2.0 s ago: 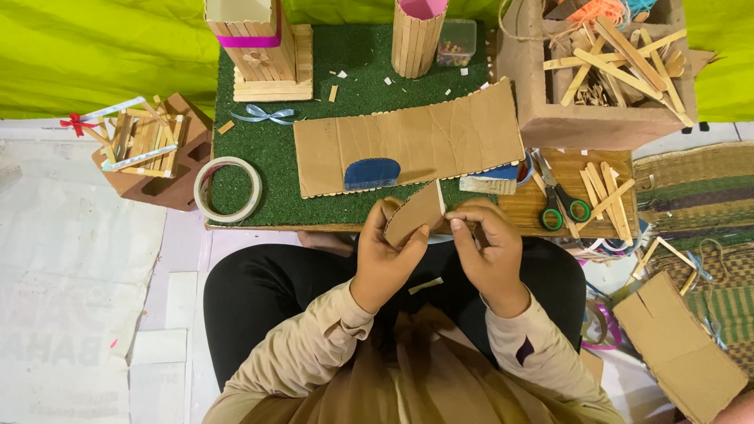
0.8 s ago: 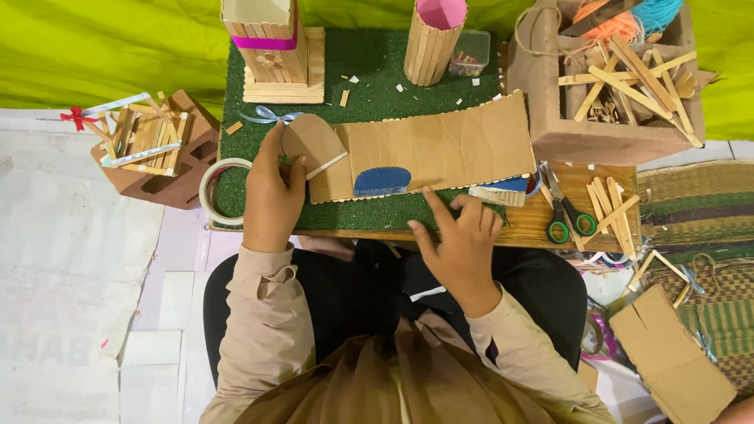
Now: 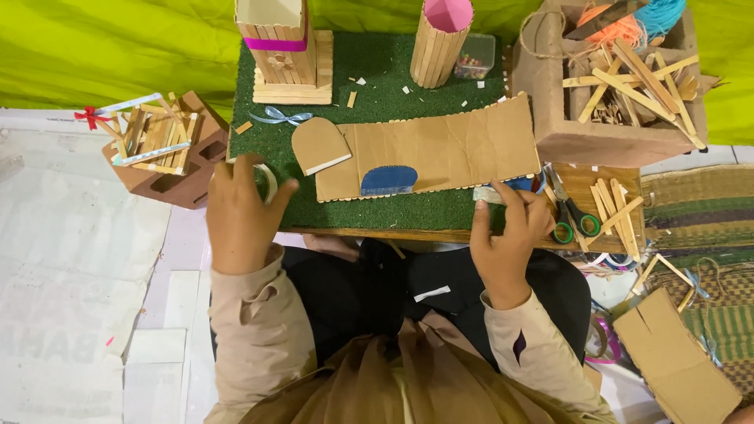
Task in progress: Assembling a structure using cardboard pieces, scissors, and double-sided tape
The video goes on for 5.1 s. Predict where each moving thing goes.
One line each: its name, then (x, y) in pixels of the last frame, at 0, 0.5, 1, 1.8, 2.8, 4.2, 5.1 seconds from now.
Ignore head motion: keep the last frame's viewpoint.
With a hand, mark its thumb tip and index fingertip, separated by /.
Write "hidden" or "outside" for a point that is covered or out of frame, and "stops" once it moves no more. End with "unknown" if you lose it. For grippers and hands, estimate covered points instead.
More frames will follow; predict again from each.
small arched brown cardboard piece: (320, 145) (320, 145) (320, 145) (320, 145) (320, 145) (300, 143) (262, 132)
white double-sided tape roll: (250, 186) (307, 249) (425, 239) (412, 228) (413, 234) (358, 258) (362, 259)
long cardboard strip with blue tab: (428, 151) (428, 151) (428, 151) (428, 151) (428, 151) (428, 151) (412, 151)
left hand: (298, 189)/(259, 160) (315, 267)/(319, 208) (430, 279)/(437, 217) (423, 273)/(435, 224) (433, 269)/(439, 230) (368, 250)/(382, 243) (371, 252)/(384, 243)
right hand: (479, 199)/(488, 178) (472, 217)/(472, 200) (433, 257)/(435, 231) (430, 253)/(441, 245) (442, 245)/(441, 245) (317, 162)/(316, 124) (399, 131)/(397, 99)

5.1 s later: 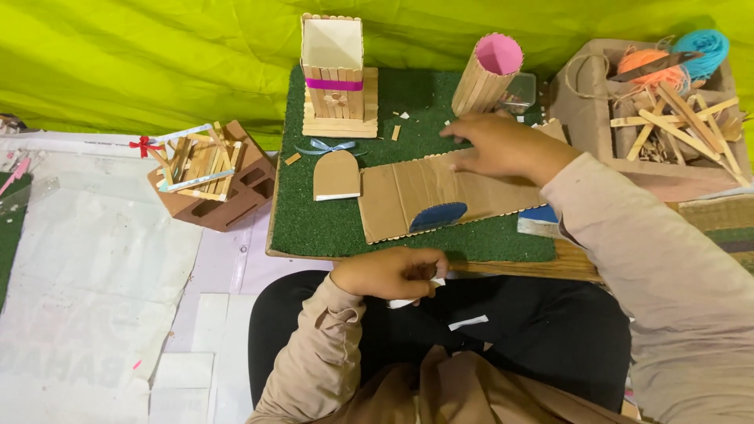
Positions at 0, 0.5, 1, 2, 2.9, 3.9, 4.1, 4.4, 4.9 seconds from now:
white double-sided tape roll: (416, 293) (418, 293) (415, 296) (427, 280) (449, 260) (453, 253) (450, 251) stops
long cardboard strip with blue tab: (465, 188) (470, 183) (481, 174) (452, 182) stops
left hand: (425, 286)/(437, 278) (427, 289)/(437, 284) (426, 292)/(437, 286) (422, 245)/(424, 237) (419, 204)/(423, 200) (411, 197)/(412, 196) (409, 195)/(412, 194) (412, 193)/(408, 193) (415, 191)/(405, 196)
right hand: (451, 168)/(447, 136) (468, 144)/(467, 139) (505, 144)/(502, 141) (474, 343)/(471, 305) (460, 291)/(454, 259) (462, 270)/(462, 236) (460, 277)/(458, 237) (462, 278)/(456, 245) (468, 268)/(461, 234)

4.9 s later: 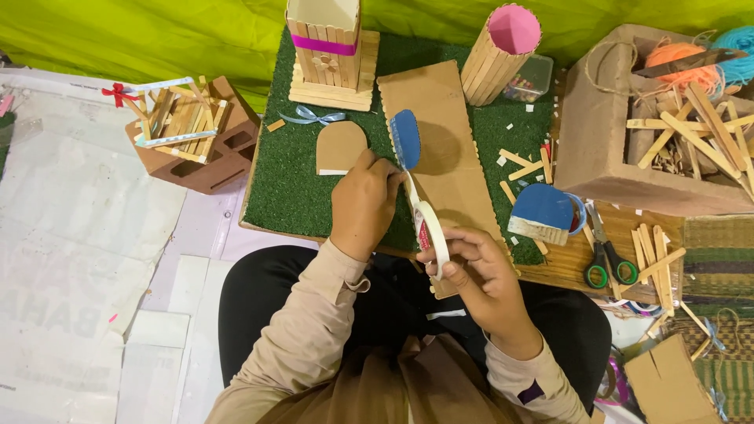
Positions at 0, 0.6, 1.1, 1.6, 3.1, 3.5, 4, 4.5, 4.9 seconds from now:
white double-sided tape roll: (431, 239) (430, 243) (434, 241) (433, 242) (439, 246) (439, 246) (432, 244) (440, 255) (442, 259)
left hand: (403, 174)/(392, 178) (401, 177)/(391, 176) (401, 174)/(392, 175) (403, 174)/(392, 178) (404, 179)/(392, 178) (406, 194)/(427, 184) (404, 198)/(418, 190) (411, 204)/(420, 191) (410, 204)/(418, 197)
right hand: (447, 263)/(444, 226) (447, 266)/(442, 233) (450, 263)/(448, 229) (450, 263)/(445, 230) (459, 254)/(451, 218) (461, 250)/(452, 218) (435, 283)/(445, 223) (459, 276)/(458, 225) (462, 273)/(461, 222)

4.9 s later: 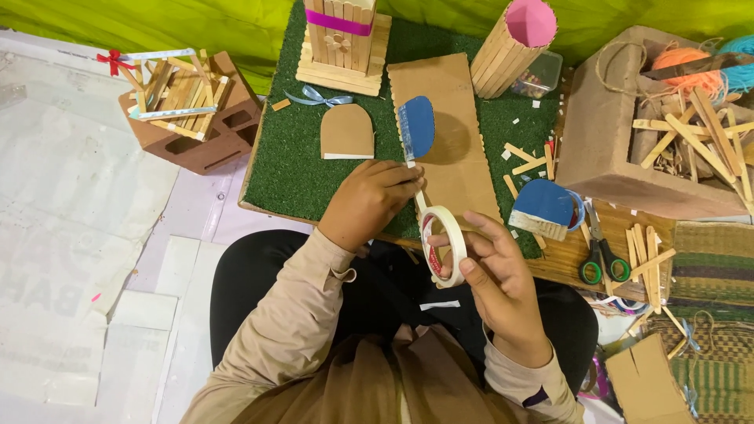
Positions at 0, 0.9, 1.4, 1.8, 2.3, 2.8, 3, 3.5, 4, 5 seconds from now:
left hand: (413, 191)/(421, 184) (410, 204)/(423, 183) (412, 207)/(422, 196) (411, 217)/(425, 206) (411, 217)/(425, 205) (411, 216)/(429, 203) (413, 219)/(433, 208) (418, 225)/(432, 208) (419, 225)/(432, 202) (425, 222)/(428, 212)
right hand: (465, 259)/(465, 210) (462, 253)/(463, 206) (468, 243)/(468, 200) (465, 239)/(468, 201) (436, 280)/(434, 237) (456, 259)/(447, 230) (456, 257)/(451, 225) (438, 277)/(436, 242) (452, 269)/(445, 235) (464, 261)/(461, 230)

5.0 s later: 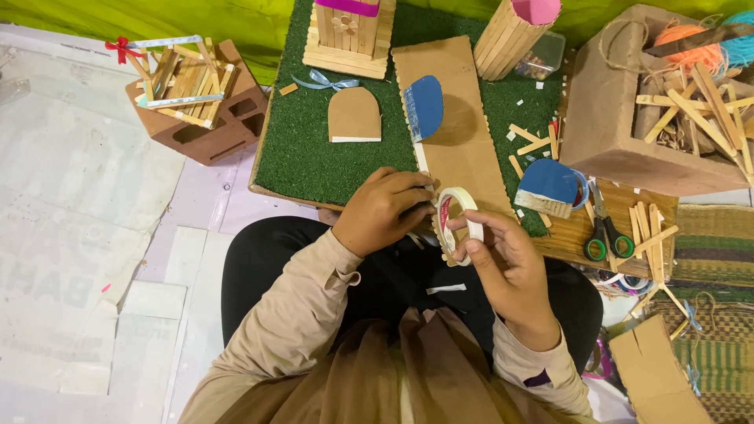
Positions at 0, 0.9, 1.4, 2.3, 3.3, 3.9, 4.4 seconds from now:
white double-sided tape roll: (458, 225) (472, 196) (468, 130) (475, 212) (467, 222) (440, 217) (425, 197)
long cardboard strip with blue tab: (452, 146) (450, 139) (445, 120) (452, 140) (459, 149) stops
left hand: (430, 208)/(433, 198) (438, 216)/(427, 148) (447, 186)/(415, 143) (433, 208)/(436, 183) (442, 230)/(437, 198) (428, 201)/(441, 178) (433, 192)/(427, 185)
right hand: (470, 243)/(467, 212) (487, 210)/(482, 177) (474, 116)/(485, 63) (480, 207)/(499, 159) (474, 226)/(475, 196) (488, 236)/(483, 195) (589, 246)/(603, 227)

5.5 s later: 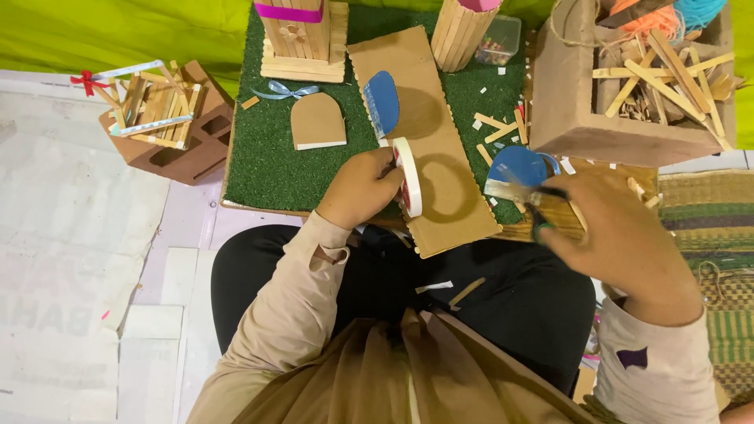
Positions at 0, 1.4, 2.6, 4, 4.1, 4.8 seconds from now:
white double-sided tape roll: (406, 177) (397, 181) (391, 166) (414, 211) (416, 210) (407, 210)
black and green scissors: (533, 206) (439, 203) (528, 174) stops
left hand: (397, 175)/(397, 179) (387, 172)/(379, 156) (374, 152)/(373, 150) (385, 155)/(386, 154) (384, 151)/(387, 150) (376, 146)/(379, 147)
right hand: (548, 238)/(547, 187) (462, 211)/(443, 187) (542, 193)/(542, 172) (427, 251)/(414, 201) (431, 239)/(424, 190) (419, 252)/(408, 215)

